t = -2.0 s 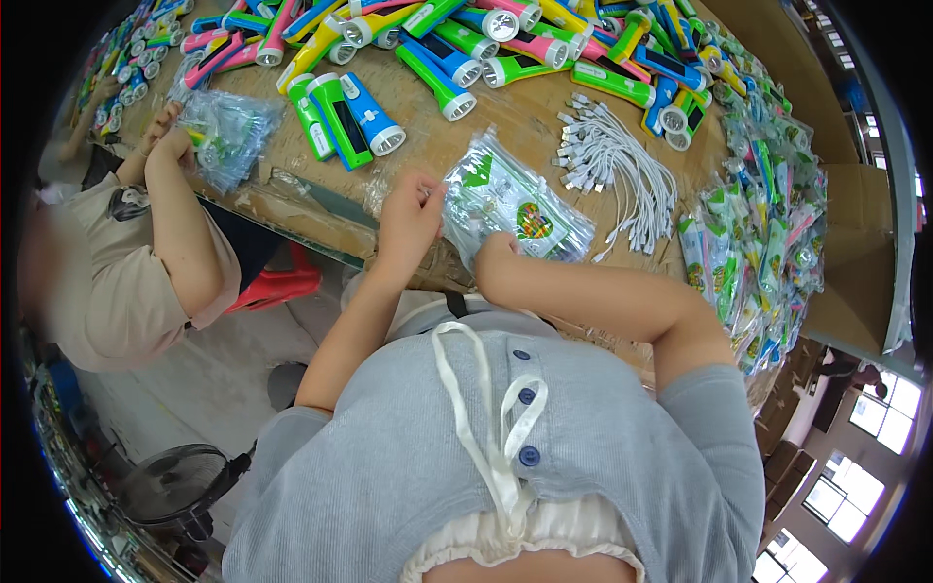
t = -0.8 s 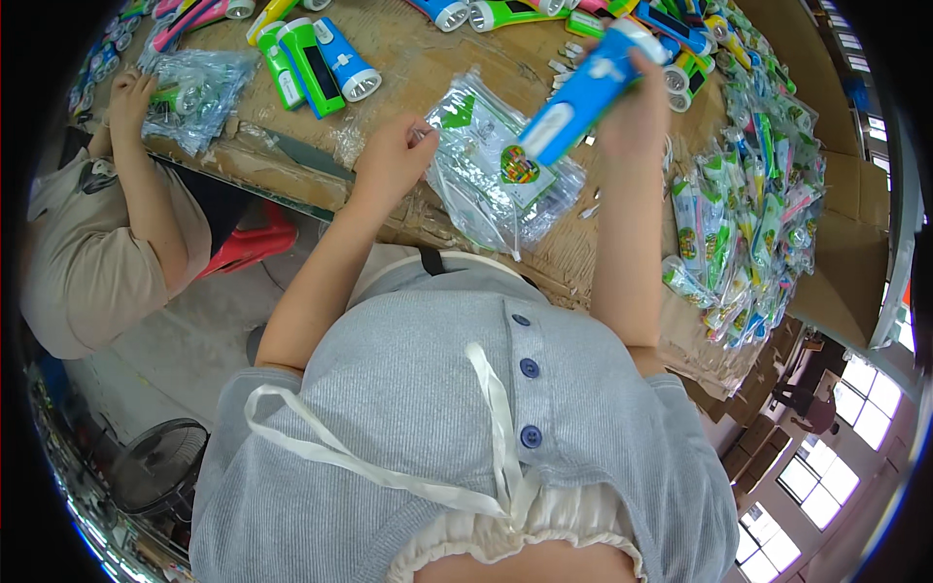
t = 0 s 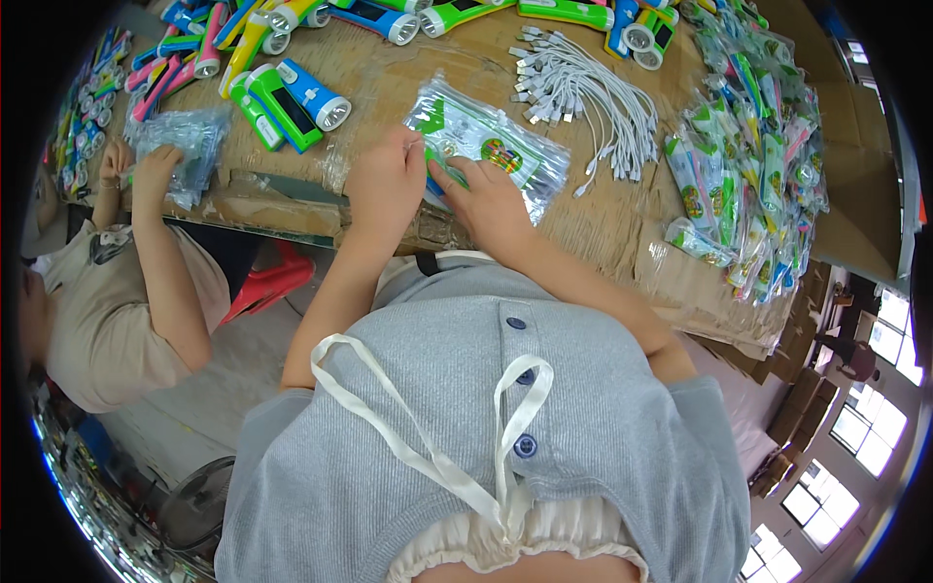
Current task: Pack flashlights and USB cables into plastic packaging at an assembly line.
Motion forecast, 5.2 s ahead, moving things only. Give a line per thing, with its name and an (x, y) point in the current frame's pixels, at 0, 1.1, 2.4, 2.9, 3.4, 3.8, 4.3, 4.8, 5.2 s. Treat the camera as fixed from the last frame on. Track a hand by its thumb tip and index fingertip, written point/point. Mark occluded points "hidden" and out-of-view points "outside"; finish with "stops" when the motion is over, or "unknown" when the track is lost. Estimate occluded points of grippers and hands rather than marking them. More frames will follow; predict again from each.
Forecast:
clear printed plastic bag: (481, 168) (464, 176) hidden hidden hidden hidden hidden hidden hidden
clear printed plastic bag: hidden hidden (477, 167) (485, 174) (491, 177) (490, 171) (498, 170) (510, 166) (508, 152)
white USB cable: hidden hidden hidden hidden hidden hidden (568, 96) (622, 48) (474, 186)
left hand: (415, 146)/(412, 144) (507, 197)/(508, 185) (463, 147)/(458, 138) (488, 151)/(485, 143) (493, 156)/(494, 150) (479, 161)/(482, 150) (443, 232)/(441, 224) (465, 149)/(455, 132) (441, 122)/(437, 130)
right hand: (449, 202)/(436, 162) (523, 198)/(543, 185) (525, 165)/(525, 153) (495, 152)/(497, 147) (504, 158)/(506, 152) (505, 145)/(504, 146) (558, 94)/(562, 93) (616, 56)/(620, 54) (508, 185)/(503, 181)

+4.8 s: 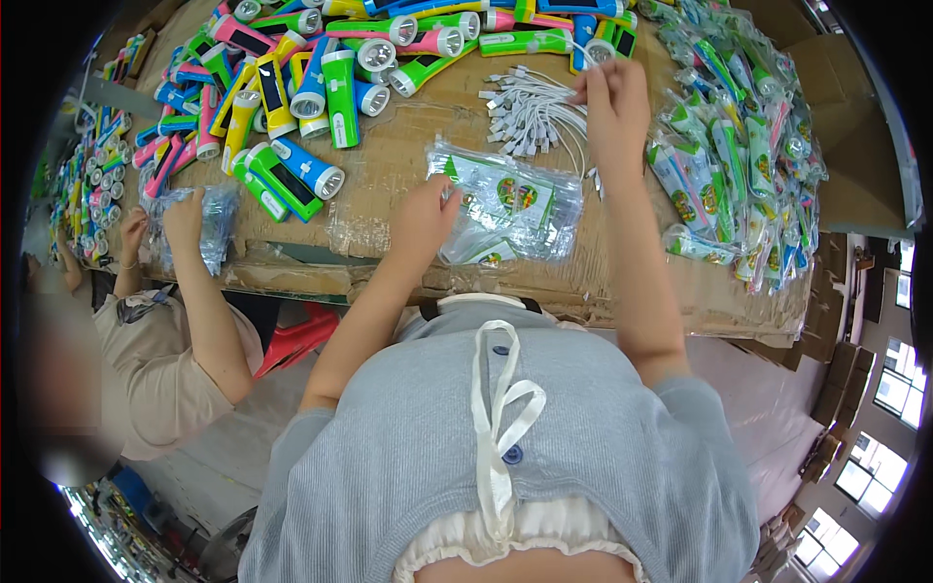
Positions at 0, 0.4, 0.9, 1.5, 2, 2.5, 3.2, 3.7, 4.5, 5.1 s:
pink and yellow flashlight: (430, 45) (430, 45) (428, 48) (462, 228) (444, 229) (736, 135) (777, 150) stops
clear printed plastic bag: (503, 207) (501, 195) (499, 208) (494, 228) (478, 230) (740, 141) (777, 150) stops
clear printed plastic bag: hidden hidden hidden hidden hidden (502, 202) (501, 208) (495, 215) (491, 226) (501, 210)
white USB cable: (586, 73) (474, 230) hidden hidden hidden hidden hidden hidden hidden hidden
left hand: (460, 196)/(448, 181) (432, 175)/(430, 183) (420, 208)/(417, 215) (418, 195)/(417, 200) (519, 233)/(518, 215) (456, 186)/(458, 172) (495, 183)/(500, 164) (479, 193)/(474, 186) (486, 201)/(489, 194) (453, 230)/(446, 209)
right hand: (582, 83)/(585, 80) (505, 225)/(501, 221) (451, 61)/(447, 34) (482, 252)/(467, 217) (528, 228)/(533, 210) (797, 188)/(807, 195) (510, 189)/(518, 176) (545, 210)/(550, 203) (506, 199)/(510, 195) (553, 138)/(566, 140)

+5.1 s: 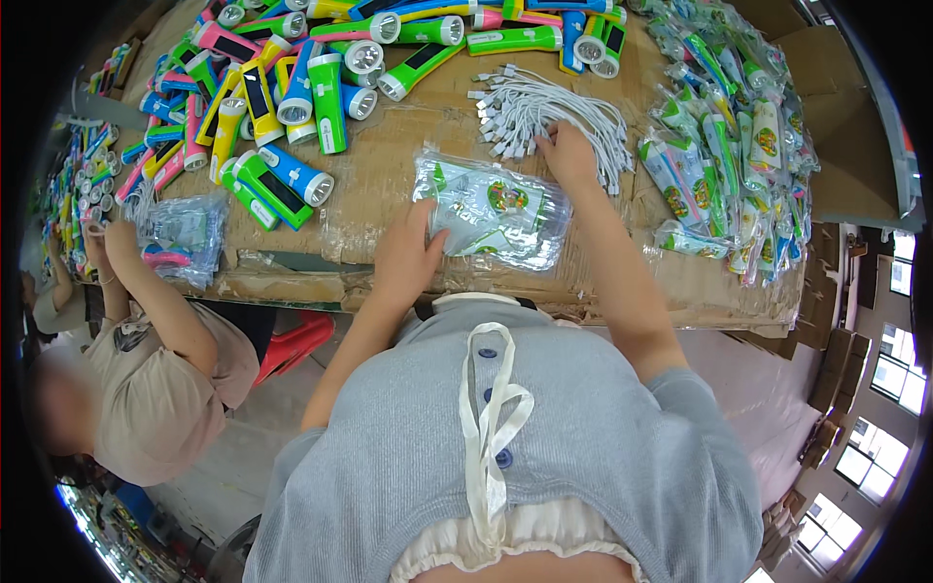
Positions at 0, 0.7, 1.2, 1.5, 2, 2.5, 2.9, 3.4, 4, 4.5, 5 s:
green and yellow flashlight: (595, 35) (595, 35) (595, 35) (598, 39) (525, 160) (476, 231) (519, 211) (804, 181) hidden hidden hidden
clear printed plastic bag: (490, 213) (493, 211) (500, 220) (502, 222) (491, 219) (486, 231) (512, 208) (804, 181) hidden hidden hidden
clear printed plastic bag: hidden hidden hidden hidden hidden hidden hidden (503, 225) (500, 228) (493, 231) (483, 230)
white USB cable: (547, 134) (503, 201) (485, 231) (485, 231) (485, 231) hidden hidden hidden hidden hidden hidden
left hand: (443, 235)/(435, 215) (445, 194)/(440, 196) (442, 198)/(435, 204) (437, 212)/(430, 217) (438, 200)/(433, 203) (401, 199)/(392, 188) (475, 210)/(470, 204) (453, 203)/(458, 177) (466, 214)/(463, 194) (481, 213)/(486, 197) (462, 203)/(459, 201)
right hand: (540, 137)/(553, 137) (521, 145)/(515, 175) (521, 173)/(515, 167) (570, 67)/(595, 46) (524, 158)/(565, 98) (534, 245)/(524, 228) (535, 209)/(549, 189) (797, 191)/(798, 189) (536, 201)/(539, 183) (495, 207)/(500, 194) (513, 214)/(517, 208)

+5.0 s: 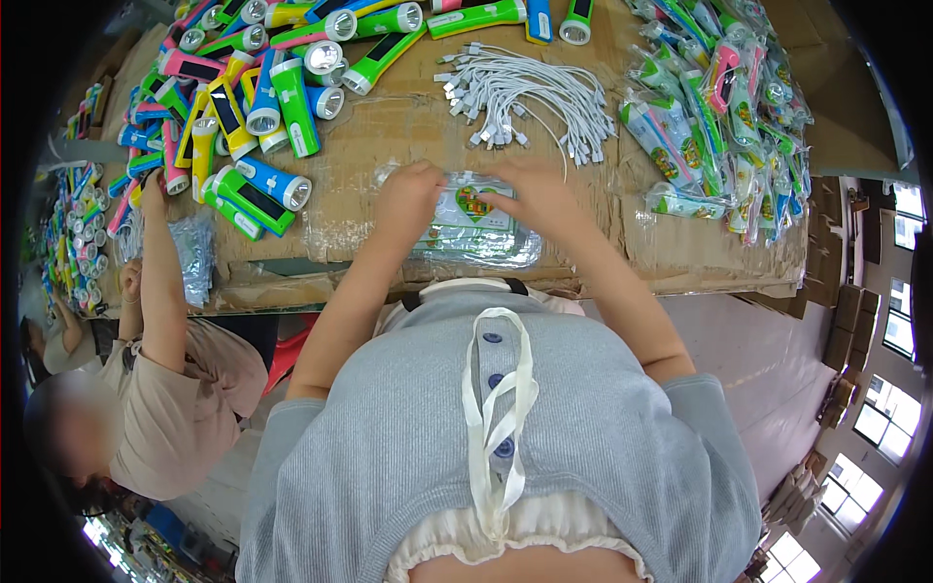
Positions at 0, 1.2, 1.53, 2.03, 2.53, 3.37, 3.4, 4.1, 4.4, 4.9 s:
green and yellow flashlight: (579, 17) (579, 17) (579, 17) (579, 17) (577, 19) (453, 206) (454, 208) (526, 184) (790, 107) hidden
clear printed plastic bag: (466, 213) (460, 203) (466, 205) (463, 194) (472, 204) (468, 211) (469, 212) (518, 188) (787, 107) hidden
white USB cable: hidden (553, 131) (561, 125) (444, 212) hidden hidden hidden hidden hidden hidden
left hand: (440, 189)/(438, 186) (420, 233)/(409, 215) (416, 206)/(409, 196) (400, 176)/(396, 178) (397, 203)/(393, 206) (404, 185)/(402, 190) (400, 186)/(398, 191) (462, 185)/(454, 179) (447, 178)/(449, 156) (441, 191)/(439, 173)
right hand: (494, 193)/(497, 186) (541, 122)/(547, 116) (572, 110)/(573, 106) (456, 218)/(457, 213) (592, 31)/(581, 14) (477, 223)/(464, 189) (481, 224)/(468, 194) (583, 153)/(596, 143) (823, 139)/(829, 146) (646, 127)/(655, 108)

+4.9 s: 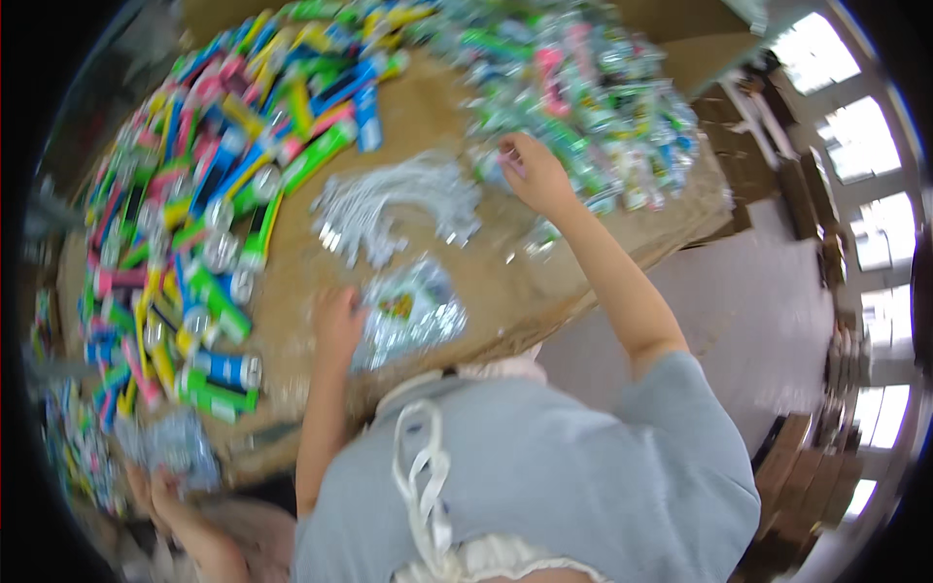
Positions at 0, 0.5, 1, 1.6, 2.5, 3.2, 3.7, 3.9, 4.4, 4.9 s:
clear printed plastic bag: (405, 310) (411, 301) (416, 319) (395, 319) (399, 331) (401, 307) (403, 309) (405, 308) (403, 309) (396, 310)
white USB cable: hidden hidden hidden hidden hidden (417, 175) (405, 181) (420, 160) (358, 333) (395, 327)
left hand: (365, 312)/(357, 298) (374, 304)/(368, 299) (375, 297)/(372, 294) (372, 311)/(364, 311) (377, 322)/(377, 312) (366, 337)/(342, 317) (356, 324)/(346, 330) (361, 318)/(351, 328) (356, 317)/(354, 320) (351, 335)/(351, 338)
right hand: (508, 169)/(508, 147) (385, 293)/(384, 284) (401, 285)/(396, 275) (411, 297)/(411, 288) (392, 303)/(391, 299) (418, 190)/(418, 182) (420, 173)/(433, 168) (426, 137)/(447, 139) (382, 304)/(389, 309) (403, 306)/(409, 299)

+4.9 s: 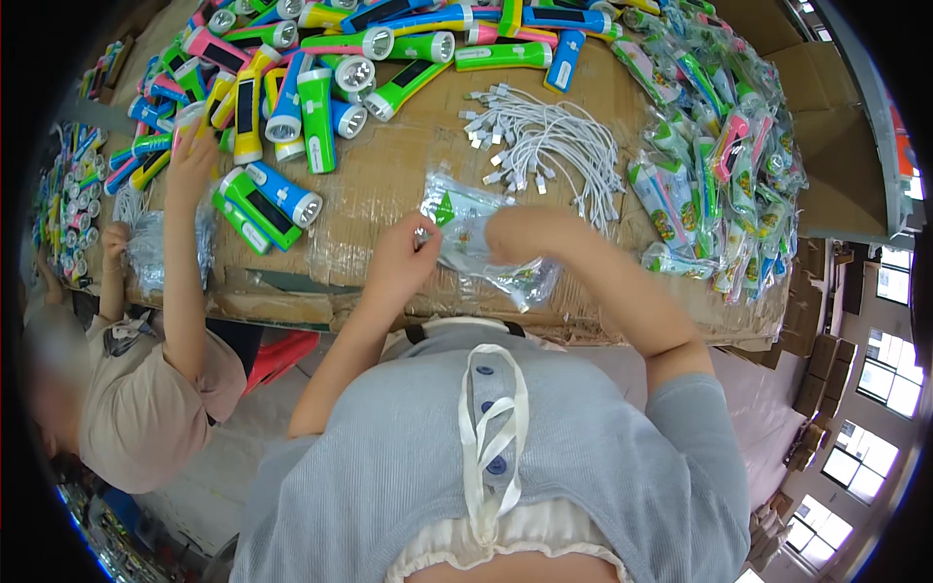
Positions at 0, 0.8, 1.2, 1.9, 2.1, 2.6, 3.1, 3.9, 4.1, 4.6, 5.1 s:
blue and yellow flashlight: (563, 60) (529, 232) (493, 310) (481, 257) (461, 253) (448, 263) (762, 160) hidden hidden hidden hidden
clear printed plastic bag: (488, 240) (483, 239) (497, 236) (492, 247) (475, 249) (479, 249) (763, 162) hidden hidden hidden hidden
clear printed plastic bag: hidden hidden hidden hidden hidden hidden (502, 239) (490, 252) (485, 245) (475, 250) (483, 219)
white USB cable: (481, 255) (465, 291) hidden hidden hidden hidden hidden hidden hidden hidden hidden
left hand: (437, 237)/(434, 240) (435, 240)/(432, 247) (438, 235)/(436, 239) (446, 242)/(441, 238) (405, 233)/(401, 231) (497, 255)/(491, 240) (464, 223)/(468, 208) (486, 229)/(482, 222) (467, 225)/(459, 220) (469, 236)/(468, 232) (431, 275)/(431, 266)
right hand: (497, 241)/(503, 237) (558, 250)/(538, 205) (520, 333)/(515, 301) (503, 281)/(503, 253) (497, 274)/(502, 251) (505, 248)/(511, 221) (790, 199)/(801, 195) (506, 234)/(512, 224) (537, 240)/(543, 230) (484, 241)/(486, 234) (547, 149)/(557, 149)

